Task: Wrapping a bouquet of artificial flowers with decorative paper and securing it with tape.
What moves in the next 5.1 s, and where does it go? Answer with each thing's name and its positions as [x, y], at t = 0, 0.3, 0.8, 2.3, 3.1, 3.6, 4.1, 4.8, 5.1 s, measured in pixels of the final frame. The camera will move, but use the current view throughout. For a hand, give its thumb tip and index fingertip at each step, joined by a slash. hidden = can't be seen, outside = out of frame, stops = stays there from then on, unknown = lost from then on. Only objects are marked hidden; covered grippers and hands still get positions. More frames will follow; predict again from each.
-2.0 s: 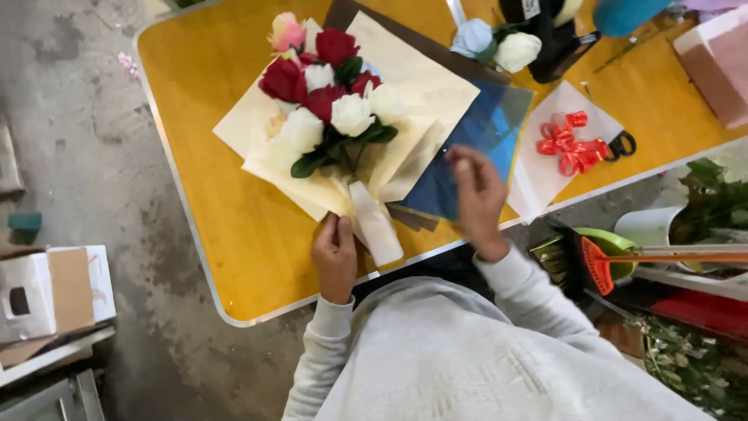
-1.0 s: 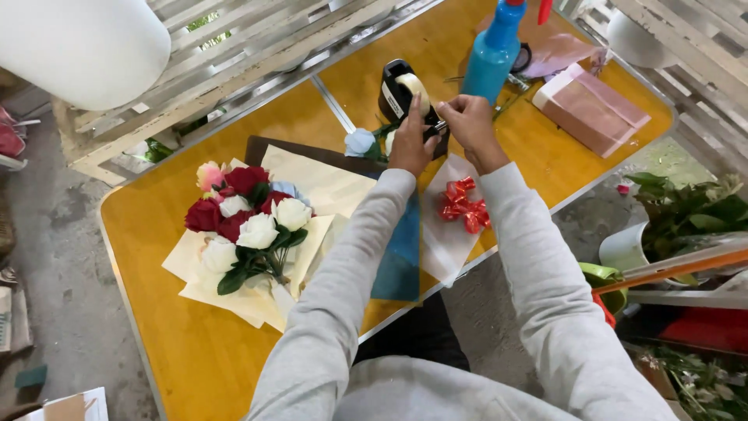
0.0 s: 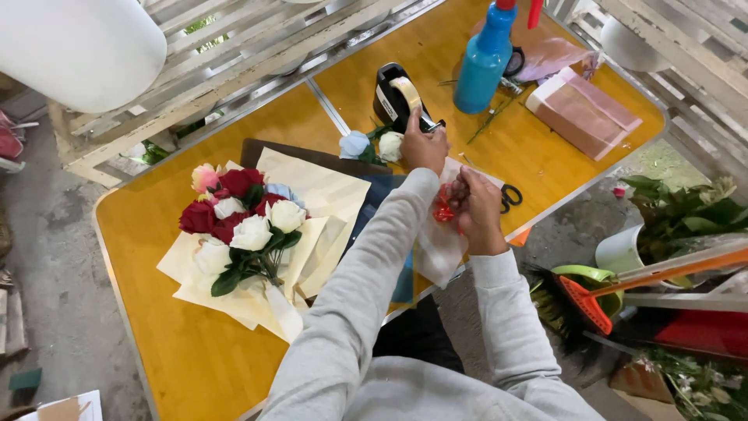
strip of clear tape: [453, 159] [451, 176] [372, 273] [267, 346] [247, 317] [247, 337] [255, 358] [244, 366] [243, 362]
left hand: [439, 129]/[418, 106] [429, 151]/[405, 124] [326, 259]/[317, 256] [268, 355]/[266, 336] [251, 331]/[257, 324] [227, 350]/[225, 350] [233, 366]/[217, 354] [249, 374]/[241, 361] [240, 380]/[248, 347]
right hand: [462, 165]/[461, 177] [452, 177]/[451, 185] [388, 272]/[384, 264] [269, 338]/[258, 315] [256, 316]/[251, 293] [270, 321]/[260, 294] [270, 347]/[258, 327] [249, 356]/[244, 341] [249, 345]/[238, 328]

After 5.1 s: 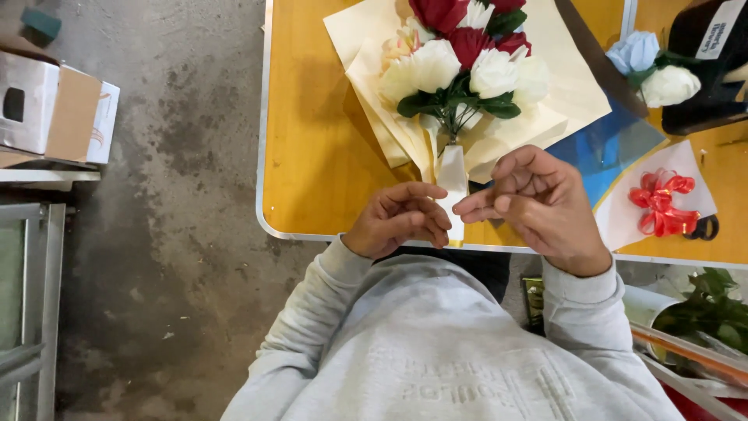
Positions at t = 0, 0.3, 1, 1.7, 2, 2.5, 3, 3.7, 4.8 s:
artificial flower bouquet in cream paper: [456, 88] [456, 88] [456, 88] [456, 88] [456, 88] [453, 90] [453, 90] [458, 92] [446, 72]
strip of clear tape: [450, 208] [451, 196] [480, 181] [426, 199] [437, 184] [449, 179] [453, 178] [464, 181] [456, 173]
left hand: [421, 218]/[444, 191] [434, 193]/[440, 172] [419, 142]/[476, 153] [394, 194]/[397, 188] [407, 176]/[408, 173] [428, 169]/[429, 165] [440, 170]/[436, 164] [472, 210]/[436, 167] [441, 192]/[411, 157]
right hand: [493, 204]/[492, 178] [501, 197]/[501, 170] [528, 183]/[528, 142] [460, 203]/[460, 181] [467, 191]/[473, 185] [486, 180]/[494, 179] [500, 174]/[507, 171] [495, 177]/[501, 174] [472, 175]/[484, 162]

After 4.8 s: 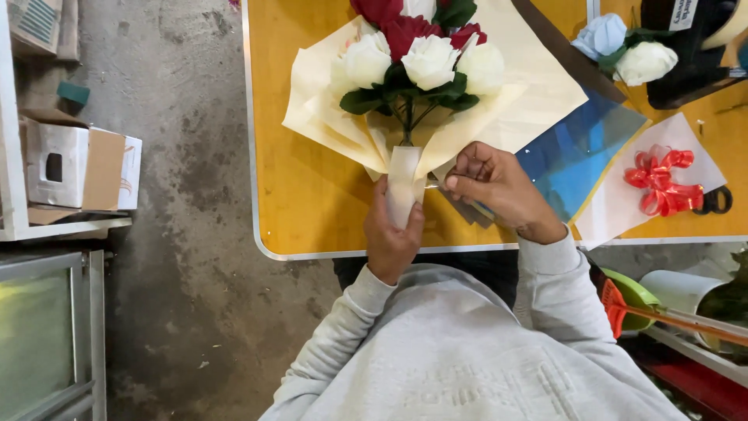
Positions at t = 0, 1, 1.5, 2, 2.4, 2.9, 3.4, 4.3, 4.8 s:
artificial flower bouquet in cream paper: [409, 91] [485, 81] [435, 58] [429, 68] [430, 80] [427, 98] [409, 52] [469, 51] [466, 45]
left hand: [419, 204]/[388, 174] [445, 214]/[419, 175] [446, 172]/[443, 136] [420, 204]/[408, 160] [471, 194]/[462, 166] [462, 189]/[458, 175] [476, 177]/[450, 147] [453, 184]/[432, 128] [459, 172]/[436, 115]
right hand: [445, 184]/[456, 170] [448, 163]/[452, 169] [442, 167]/[466, 124] [454, 174]/[454, 151] [476, 192]/[465, 166] [482, 185]/[484, 165] [470, 181]/[479, 182] [455, 173]/[506, 124] [454, 173]/[531, 114]

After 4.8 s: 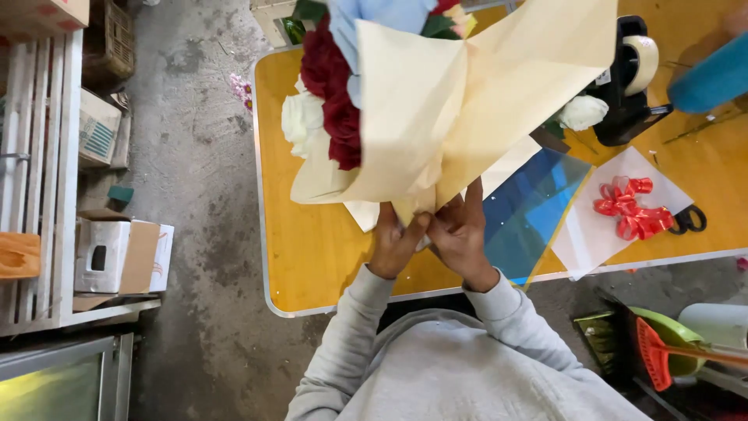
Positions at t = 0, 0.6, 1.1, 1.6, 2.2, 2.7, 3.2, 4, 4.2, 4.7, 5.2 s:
artificial flower bouquet in cream paper: [415, 117] [436, 113] [406, 110] [403, 126] [388, 153] [379, 154] [384, 145] [387, 150] [392, 143] stops
left hand: [428, 213]/[402, 170] [419, 218]/[409, 185] [418, 195]/[405, 165] [387, 204]/[429, 216] [382, 221]/[398, 214] [436, 242]/[354, 212] [419, 242]/[380, 207] [410, 255]/[428, 213] [409, 244]/[423, 212] [413, 244]/[417, 213] [415, 244]/[417, 213]
right hand: [423, 214]/[475, 160] [473, 156]/[527, 120] [477, 143]/[521, 99] [455, 168]/[464, 135] [438, 134]/[426, 113] [379, 109]/[371, 90] unknown

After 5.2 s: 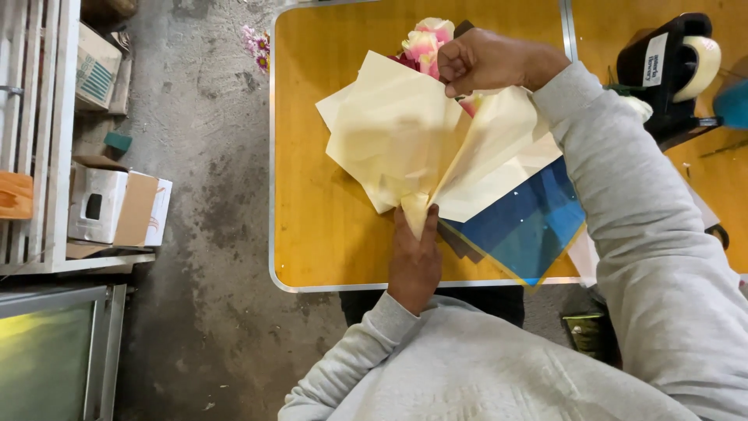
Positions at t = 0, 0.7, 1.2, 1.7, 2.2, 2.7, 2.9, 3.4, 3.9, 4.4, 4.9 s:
artificial flower bouquet in cream paper: [421, 134] [419, 134] [413, 129] [401, 128] [415, 130] [415, 128] [420, 127] [420, 128] [418, 127] stops
strip of clear tape: hidden hidden hidden hidden hidden hidden hidden [702, 92] [715, 112] [692, 132] [666, 162]
right hand: [447, 97]/[455, 84] [438, 108]/[442, 95] [424, 77]/[433, 75] [417, 56]/[414, 44] [447, 194]/[460, 166] [422, 159]/[429, 132] [510, 151]/[511, 139] [705, 91]/[691, 111] [732, 111]/[715, 125] [701, 133]/[710, 148] [689, 151]/[691, 164]

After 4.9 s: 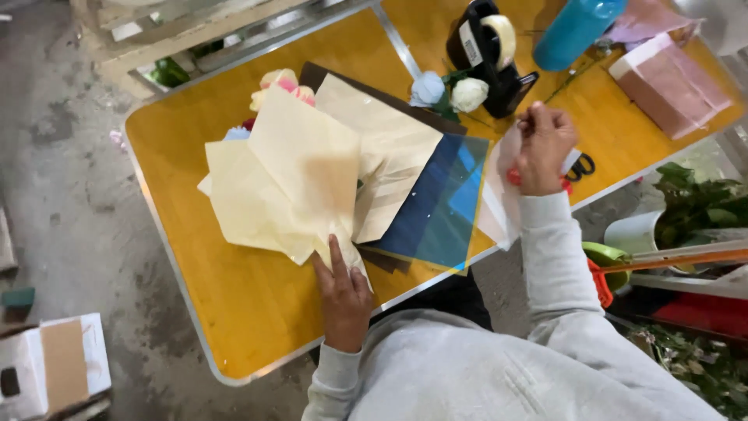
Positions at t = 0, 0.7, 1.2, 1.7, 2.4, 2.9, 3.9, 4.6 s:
artificial flower bouquet in cream paper: [290, 181] [281, 196] [281, 199] [281, 199] [281, 199] [288, 197] [303, 191] [290, 188]
strip of clear tape: [520, 122] [332, 255] [331, 259] [324, 258] [321, 253] [325, 250] [337, 250] hidden
left hand: [352, 269]/[333, 238] [328, 265]/[327, 244] [329, 261]/[326, 246] [314, 259]/[319, 251] [309, 257]/[315, 255] [316, 254]/[324, 260] [325, 253]/[316, 253] [356, 261]/[310, 254]
right hand: [532, 107]/[538, 116] [343, 256]/[341, 261] [336, 261]/[336, 265] [332, 257]/[324, 252] [332, 248]/[329, 221] [334, 247]/[342, 231] [345, 243]/[355, 232] [365, 255]/[355, 242]

